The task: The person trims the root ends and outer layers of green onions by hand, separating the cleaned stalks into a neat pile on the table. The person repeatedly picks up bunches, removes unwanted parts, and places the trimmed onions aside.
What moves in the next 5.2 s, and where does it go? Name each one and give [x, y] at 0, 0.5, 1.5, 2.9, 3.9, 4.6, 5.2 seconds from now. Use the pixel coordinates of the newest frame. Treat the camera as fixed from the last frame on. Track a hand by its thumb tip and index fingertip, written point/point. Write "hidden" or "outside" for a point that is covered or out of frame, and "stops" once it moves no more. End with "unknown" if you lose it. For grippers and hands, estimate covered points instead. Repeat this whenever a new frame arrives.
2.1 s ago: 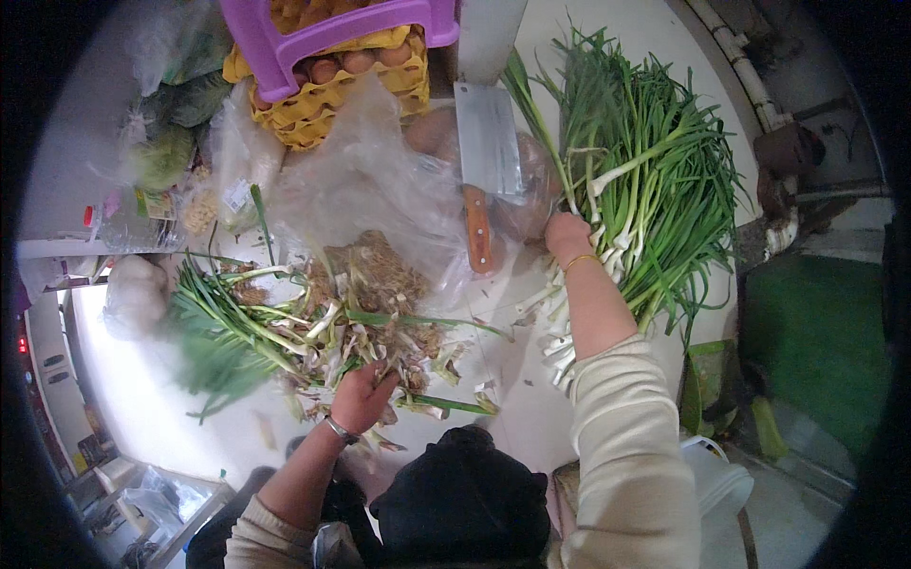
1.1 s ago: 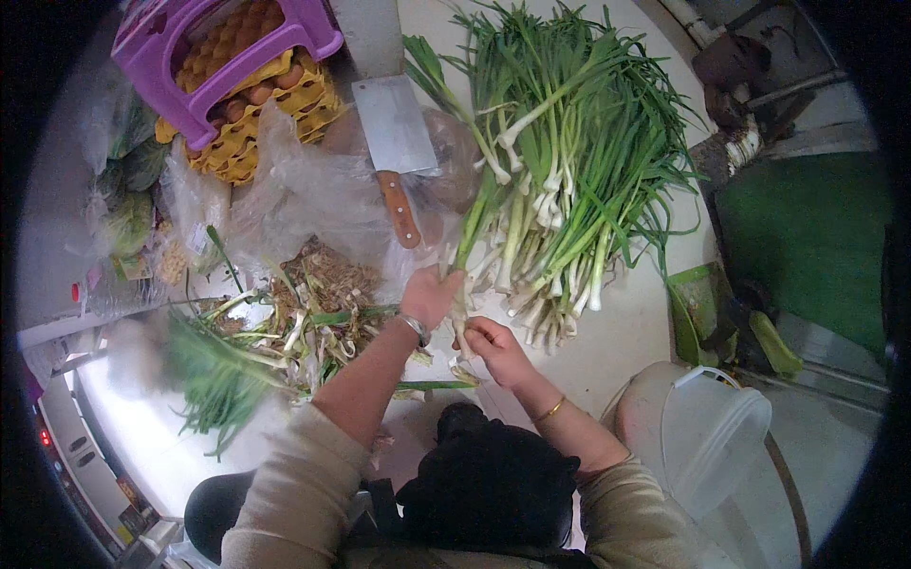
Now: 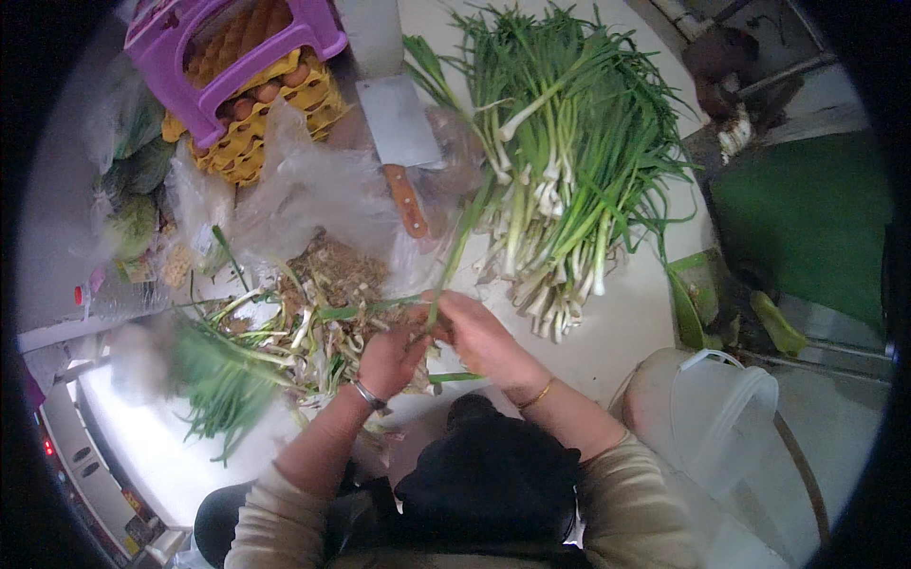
thin green onion: [461, 239] [457, 212] [585, 192] hidden hidden hidden hidden
left hand: [424, 339]/[415, 341] [477, 383]/[482, 368] [344, 360]/[331, 364] [404, 361]/[391, 360] [326, 299]/[328, 311] [254, 364]/[254, 347] [225, 368]/[231, 362]
right hand: [451, 295]/[437, 297] [503, 277]/[492, 284] [585, 270]/[584, 254] [521, 207]/[534, 203] [419, 337]/[408, 345] [332, 371]/[344, 367] [266, 370]/[274, 375]

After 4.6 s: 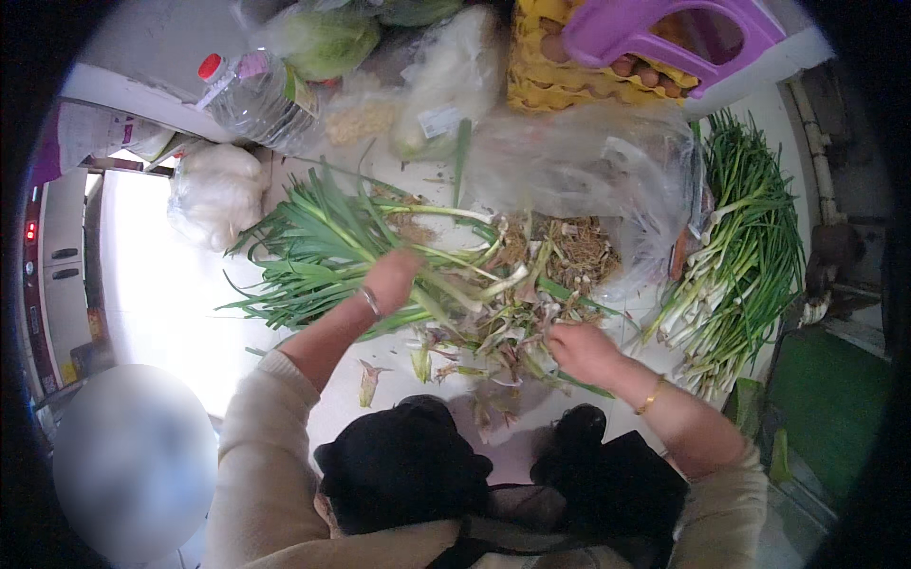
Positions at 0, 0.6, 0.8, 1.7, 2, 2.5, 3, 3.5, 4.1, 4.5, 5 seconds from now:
thick green onion with forked leaves: [391, 245] [420, 239] [437, 228] [426, 238] [451, 215] [433, 225] [462, 228] [504, 223] [450, 250] [461, 238] [449, 243]
thick green onion with long fanned leaves: hidden [353, 239] [359, 257] [359, 257] [359, 257] [359, 257] [359, 257] [359, 257] [385, 264] [413, 248] [421, 249]
left hand: [414, 283]/[422, 265] [404, 278]/[412, 273] [437, 280]/[451, 284] [432, 329]/[431, 311] [341, 312]/[352, 298] [438, 345]/[441, 342] [458, 375]/[451, 371] [438, 334]/[432, 327] [420, 345]/[431, 341] [375, 400]/[386, 405] [434, 324]/[443, 314]
right hand: [551, 346]/[556, 346] [471, 309]/[468, 316] [462, 325]/[456, 329] [461, 282]/[448, 292] [485, 268]/[481, 271] [452, 287]/[447, 285] [480, 314]/[485, 305] [531, 298]/[535, 298] [446, 299]/[441, 307] [453, 289]/[451, 299] [449, 315]/[446, 301]

